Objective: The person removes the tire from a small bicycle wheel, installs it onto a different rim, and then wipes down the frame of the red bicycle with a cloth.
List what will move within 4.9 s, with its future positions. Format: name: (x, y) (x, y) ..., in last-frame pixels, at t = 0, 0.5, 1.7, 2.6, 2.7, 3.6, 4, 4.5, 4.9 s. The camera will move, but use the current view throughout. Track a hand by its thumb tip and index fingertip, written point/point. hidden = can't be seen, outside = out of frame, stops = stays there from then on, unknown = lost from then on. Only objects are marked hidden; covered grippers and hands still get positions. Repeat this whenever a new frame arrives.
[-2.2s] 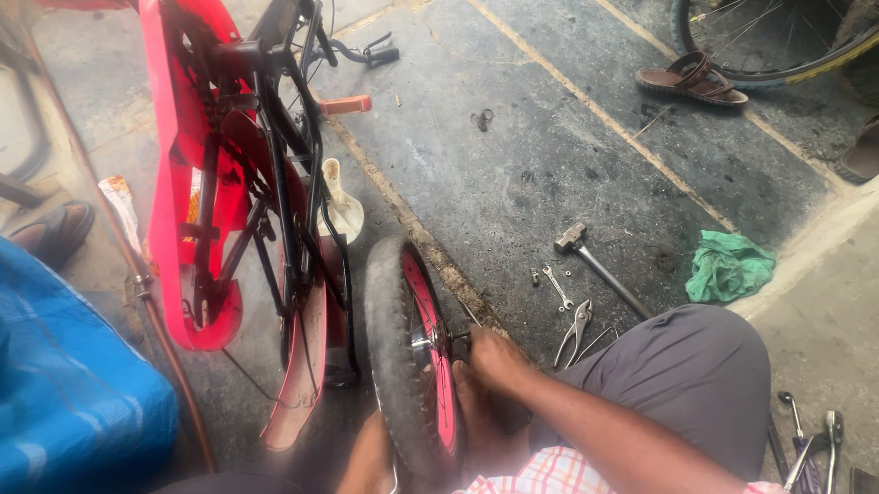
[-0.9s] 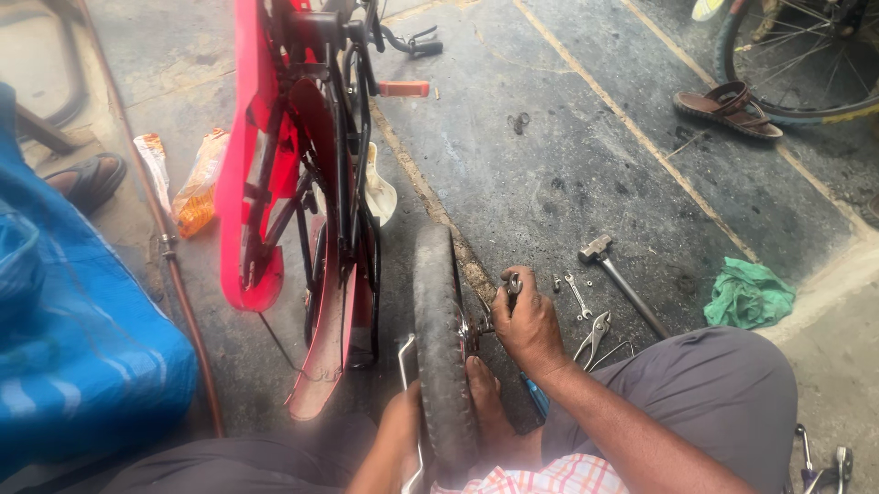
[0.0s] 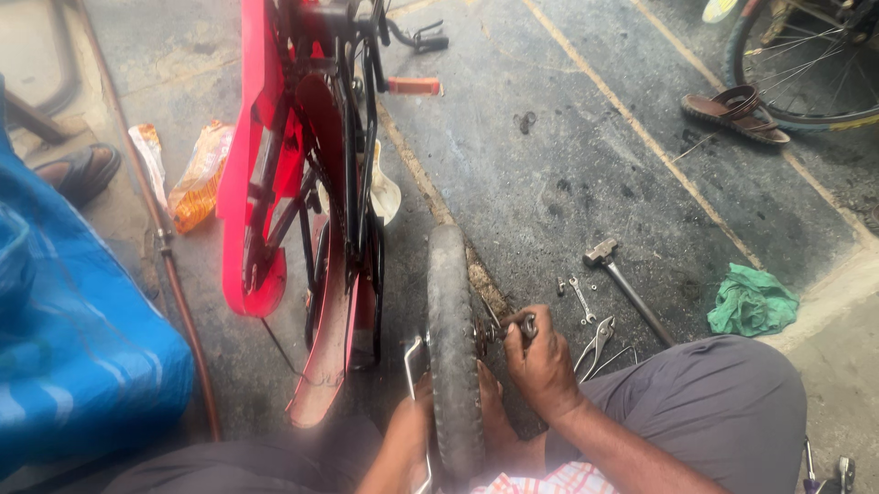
long silver offset ring spanner: (418, 412) (419, 411) (412, 412) (417, 414) (417, 414) (415, 414) (414, 413) (422, 416) (399, 415)
dark steel spanner: (527, 331) (527, 327) (502, 274) (523, 366) (519, 370) (496, 307) (494, 296) (531, 334) (522, 334)
left hand: (439, 381)/(458, 373) (447, 384)/(460, 369) (432, 378)/(455, 374) (433, 381)/(456, 380) (434, 381)/(455, 380) (422, 378)/(450, 387) (430, 383)/(450, 381) (433, 391)/(444, 379) (405, 403)/(409, 391)
right hand: (514, 325)/(518, 316) (511, 323)/(519, 311) (493, 273)/(505, 264) (507, 359)/(515, 352) (506, 365)/(512, 357) (488, 309)/(500, 296) (488, 300)/(501, 289) (509, 329)/(509, 330) (505, 330)/(506, 347)

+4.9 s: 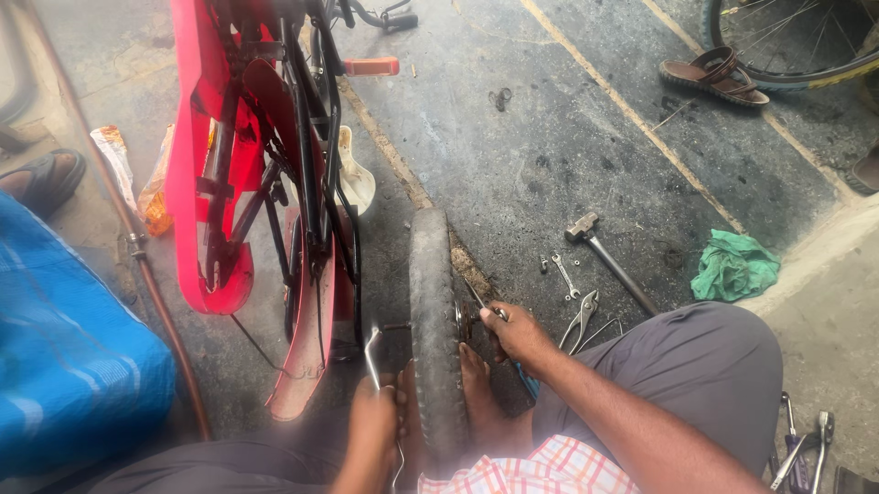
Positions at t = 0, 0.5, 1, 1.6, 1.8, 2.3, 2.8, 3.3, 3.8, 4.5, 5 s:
small bicycle wheel with pink rim: (437, 332) (445, 333) (457, 334) (445, 332) (442, 331) (452, 334) (447, 334) (440, 336) (444, 336) stops
long silver offset ring spanner: (383, 405) (377, 388) (414, 402) (408, 393) (404, 394) (413, 397) (410, 398) (408, 403) (403, 402) (387, 390) (390, 336)
dark steel spanner: (500, 316) (499, 320) (505, 318) (529, 296) (521, 300) (507, 306) (496, 344) (493, 381) (510, 320) stops
left hand: (389, 392)/(392, 381) (388, 389)/(397, 379) (429, 371)/(449, 353) (427, 369)/(444, 358) (425, 369)/(439, 356) (434, 368)/(445, 351) (431, 363)/(445, 350) (416, 369)/(433, 366) (412, 377)/(422, 373) (392, 388)/(388, 371) (399, 353)/(398, 321)
right hand: (483, 313)/(485, 330) (485, 316)/(488, 331) (490, 314)/(491, 332) (505, 280)/(505, 299) (493, 290)/(496, 309) (491, 290)/(498, 305) (483, 326)/(485, 325) (479, 362)/(482, 353) (488, 317)/(487, 316) (488, 315)/(490, 329) (488, 324)/(490, 320)

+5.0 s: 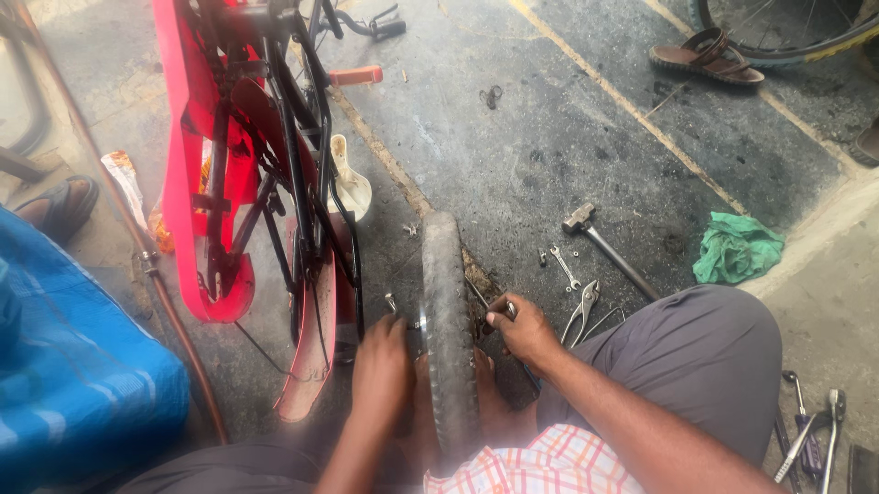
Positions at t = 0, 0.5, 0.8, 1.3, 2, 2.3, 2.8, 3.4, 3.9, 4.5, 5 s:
small bicycle wheel with pink rim: (448, 336) (453, 338) (448, 337) (431, 331) (438, 296) (433, 297) (431, 297) (429, 301) (427, 306) (418, 316) (422, 322)
dark steel spanner: (510, 312) (497, 327) (495, 325) (567, 324) (591, 306) stops
small axle nut: hidden hidden hidden hidden hidden hidden hidden hidden (490, 288) (471, 306) (470, 309)
left hand: (400, 352)/(399, 321) (398, 335)/(404, 336) (397, 335)/(402, 336) (428, 311)/(373, 266) (433, 293)/(384, 250) (432, 295)/(381, 251) (433, 297)/(380, 253) (428, 299)/(376, 253) (417, 294)/(370, 253) (415, 293)/(365, 252) (427, 295)/(375, 252)
right hand: (488, 321)/(490, 316) (484, 327)/(483, 313) (482, 326)/(481, 311) (543, 297)/(550, 279) (503, 294)/(493, 292) (500, 293)/(493, 292) (504, 289)/(495, 282) (499, 287)/(496, 282) (492, 287)/(487, 288) (478, 308)/(472, 297) (472, 315)/(469, 300)

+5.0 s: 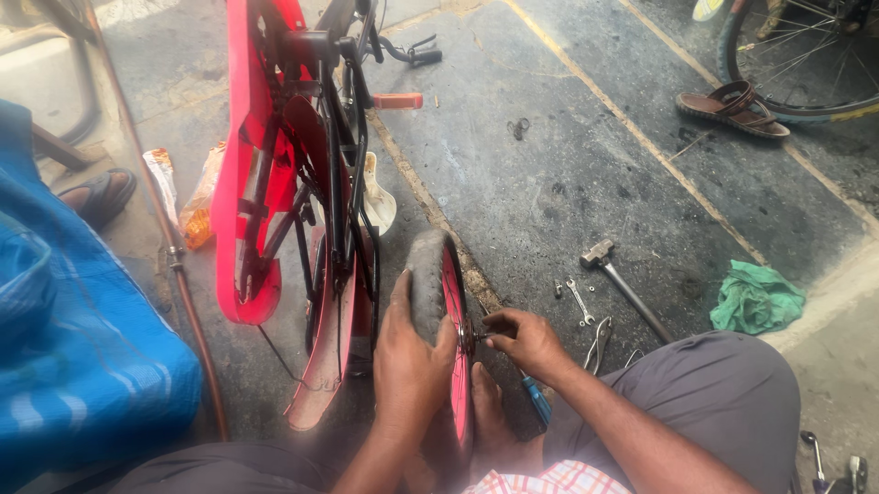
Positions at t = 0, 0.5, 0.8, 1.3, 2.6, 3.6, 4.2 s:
small bicycle wheel with pink rim: (439, 343) (441, 341) (441, 339) (443, 341) (588, 255) outside (826, 321)
red and black bicycle frame: (299, 169) (299, 169) (299, 169) (299, 169) (304, 170) (325, 204) (334, 202)
left hand: (447, 316)/(398, 271) (454, 308)/(407, 264) (455, 308)/(407, 264) (461, 306)/(412, 261) (276, 292)/(262, 275) (472, 374)/(464, 370) (469, 366)/(474, 364)
right hand: (486, 339)/(484, 324) (488, 333)/(487, 331) (487, 329)/(485, 334) (521, 285)/(527, 279) (582, 249)/(629, 202) outside outside

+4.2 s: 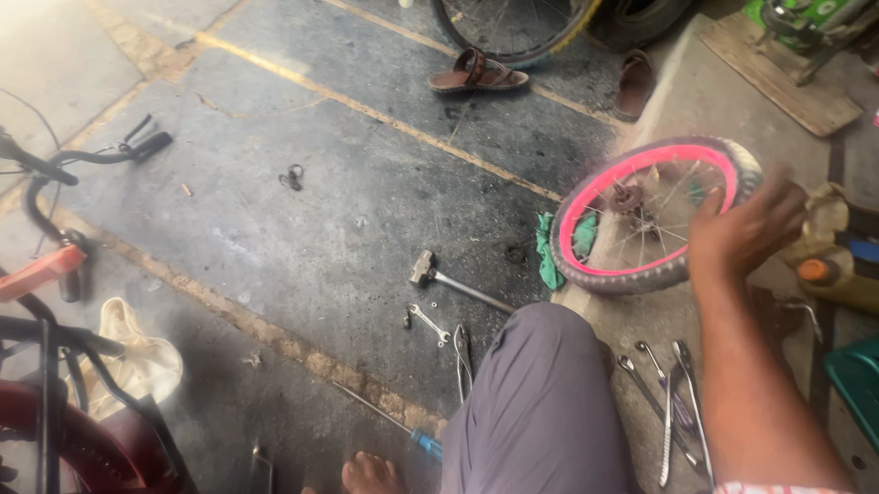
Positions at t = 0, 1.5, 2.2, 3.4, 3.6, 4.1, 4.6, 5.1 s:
red and black bicycle frame: (69, 377) outside (21, 384) (11, 381) outside outside outside outside
green cloth: (560, 244) (437, 247) outside (140, 429) (119, 461) (107, 489) (84, 407) (105, 415)
left hand: (354, 436)/(360, 430) outside outside outside outside outside outside outside
right hand: (697, 199)/(739, 188) (459, 236)/(461, 208) outside (131, 457)/(121, 448) outside outside (51, 474)/(71, 455) (104, 457)/(102, 446)

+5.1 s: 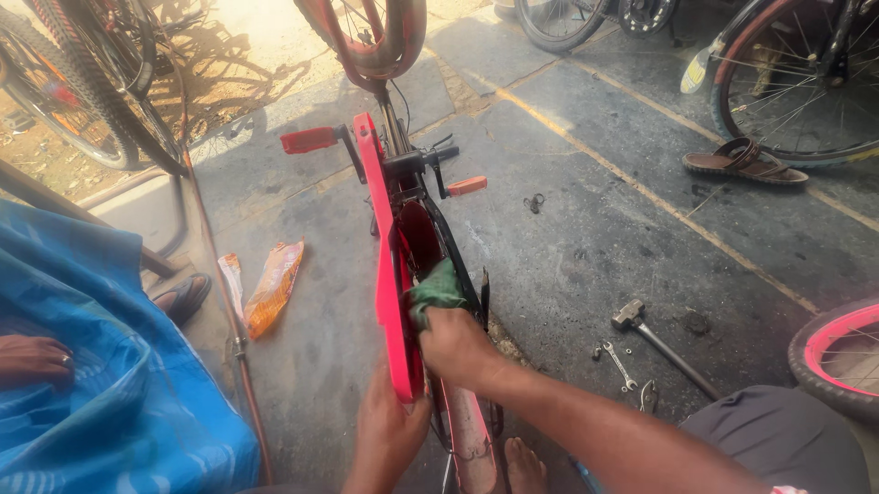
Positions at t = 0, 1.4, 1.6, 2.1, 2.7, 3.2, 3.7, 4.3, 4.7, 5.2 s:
green cloth: (437, 292) (473, 343) (483, 379) (471, 323) (493, 350) (479, 294) (473, 295) (537, 313) (486, 307) (483, 302)
left hand: (423, 387)/(411, 348) (425, 391)/(392, 338) (431, 391)/(389, 337) (433, 388)/(383, 335) (433, 387)/(384, 338) (437, 383)/(381, 334) (430, 391)/(384, 337) stops
right hand: (435, 313)/(431, 308) (500, 380)/(496, 372) (508, 417)/(507, 411) (480, 362)/(477, 344) (509, 354)/(506, 352) (497, 305)/(476, 296) (491, 311)/(472, 306) (541, 307)/(524, 283) (528, 358)/(513, 351) (519, 343)/(496, 334)

